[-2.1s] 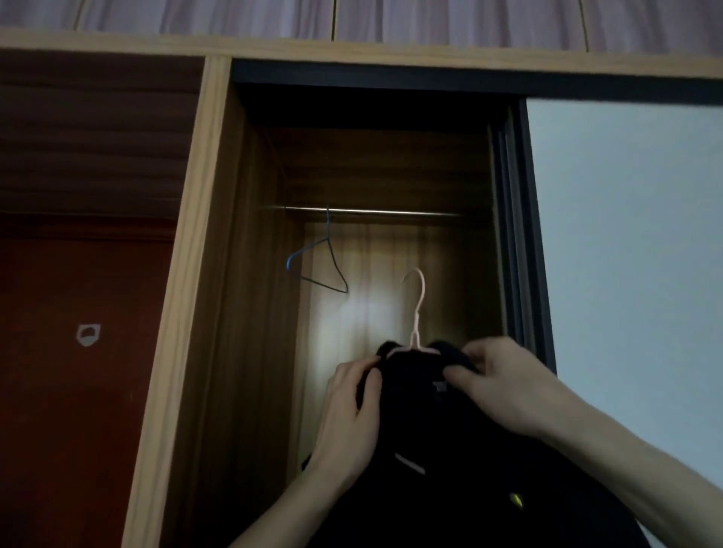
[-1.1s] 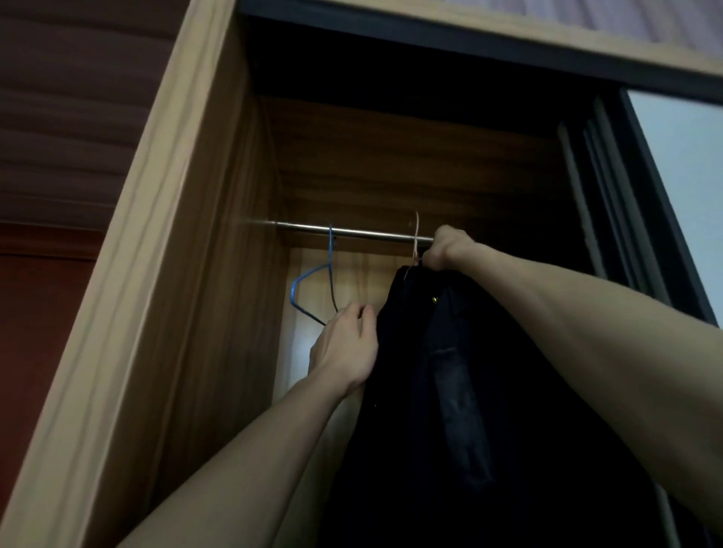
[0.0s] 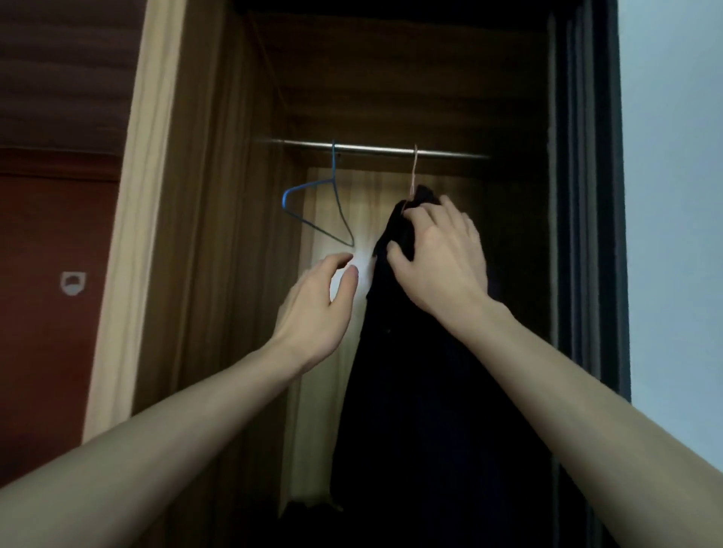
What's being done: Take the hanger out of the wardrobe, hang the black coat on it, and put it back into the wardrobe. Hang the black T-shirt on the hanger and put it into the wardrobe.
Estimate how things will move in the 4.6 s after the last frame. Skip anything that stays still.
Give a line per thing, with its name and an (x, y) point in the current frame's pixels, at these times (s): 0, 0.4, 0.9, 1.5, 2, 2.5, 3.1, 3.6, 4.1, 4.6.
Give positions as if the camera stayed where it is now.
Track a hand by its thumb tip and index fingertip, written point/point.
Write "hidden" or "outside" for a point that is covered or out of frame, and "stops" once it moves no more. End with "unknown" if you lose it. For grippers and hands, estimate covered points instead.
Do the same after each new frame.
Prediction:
left hand: (349, 265)/(351, 251) (302, 384)/(309, 344) outside unknown
right hand: (393, 241)/(410, 211) (420, 413)/(449, 349) outside unknown

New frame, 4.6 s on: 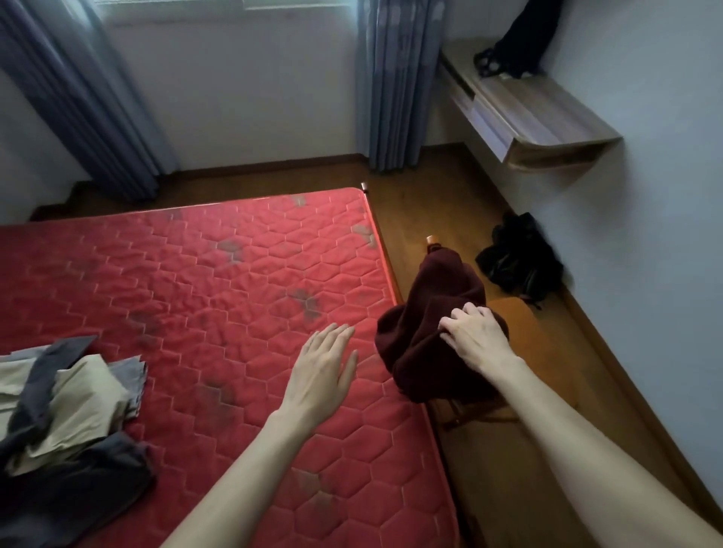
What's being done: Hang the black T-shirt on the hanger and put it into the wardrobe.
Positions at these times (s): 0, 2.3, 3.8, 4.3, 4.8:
dark maroon zip jacket: (435, 328) outside outside outside outside

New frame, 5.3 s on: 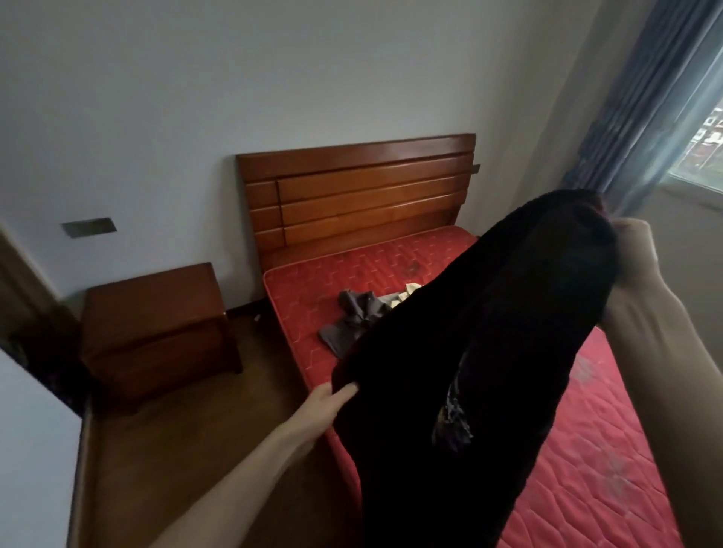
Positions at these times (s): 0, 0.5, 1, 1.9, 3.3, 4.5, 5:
dark maroon zip jacket: (480, 379) (363, 418) (282, 432) (83, 455) hidden hidden hidden
left hand: (357, 387)/(365, 394) (227, 343)/(210, 320) (96, 363)/(79, 374) outside unknown

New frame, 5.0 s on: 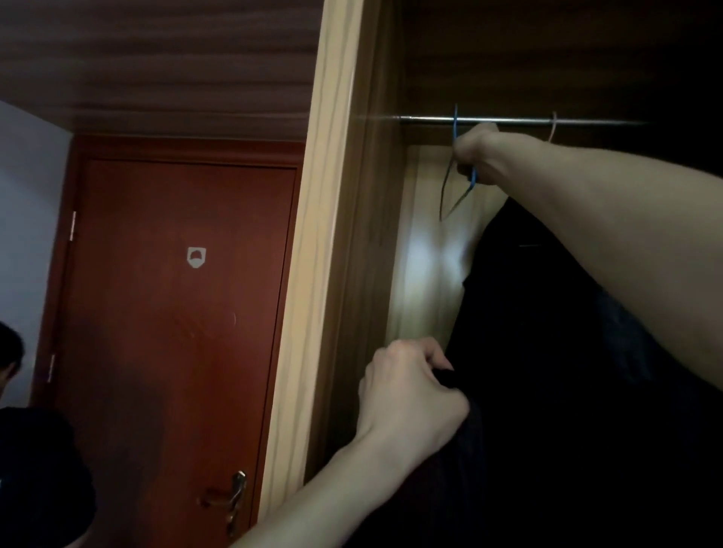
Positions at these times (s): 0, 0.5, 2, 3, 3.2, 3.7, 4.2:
dark maroon zip jacket: (435, 486) (417, 526) hidden hidden hidden hidden hidden
blue hanger: (458, 172) (503, 193) hidden hidden hidden hidden hidden
left hand: (447, 394)/(449, 390) (436, 406)/(440, 404) outside unknown
right hand: (459, 152)/(462, 151) (515, 195)/(516, 189) unknown

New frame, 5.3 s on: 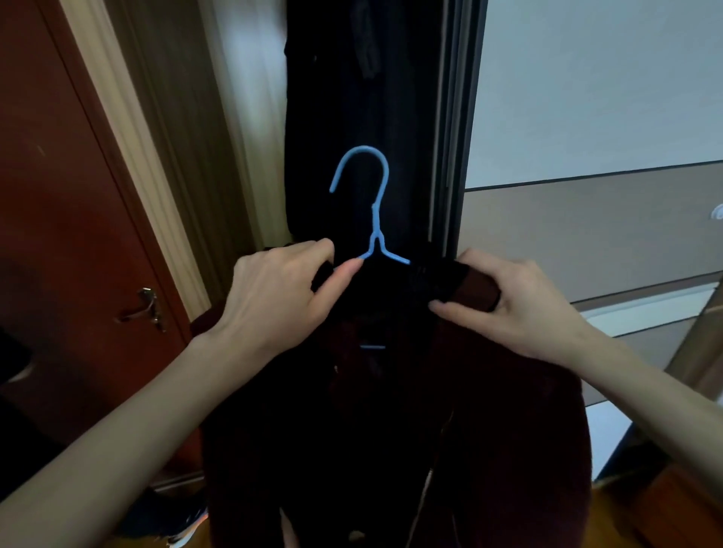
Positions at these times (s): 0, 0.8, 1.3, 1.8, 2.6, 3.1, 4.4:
dark maroon zip jacket: (395, 418) (408, 393) (404, 400) (436, 396) (426, 247) (365, 69) (288, 49)
blue hanger: (376, 254) (385, 253) (390, 251) (421, 226) (370, 80) outside outside
left hand: (357, 258)/(324, 277) (389, 239)/(355, 276) (401, 244)/(373, 270) (387, 251)/(384, 227) (343, 89)/(345, 86) outside outside
right hand: (432, 308)/(446, 286) (497, 308)/(496, 280) (439, 264)/(445, 256) (473, 243)/(484, 243) (440, 111)/(439, 107) outside outside

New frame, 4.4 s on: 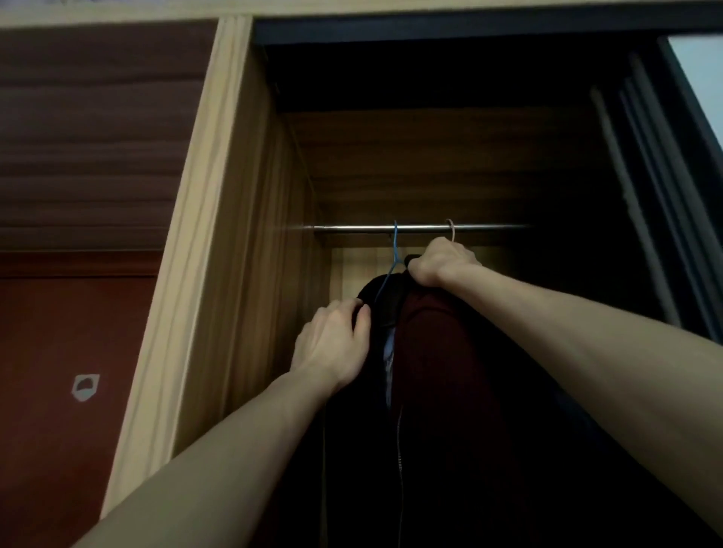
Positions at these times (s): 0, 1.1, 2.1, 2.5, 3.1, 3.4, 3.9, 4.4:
dark maroon zip jacket: (418, 424) outside outside outside outside hidden hidden hidden
blue hanger: (394, 269) (412, 255) (412, 255) hidden hidden hidden hidden hidden
left hand: (365, 303)/(363, 301) outside outside outside outside outside outside outside
right hand: (409, 267)/(422, 272) outside outside outside outside outside outside outside

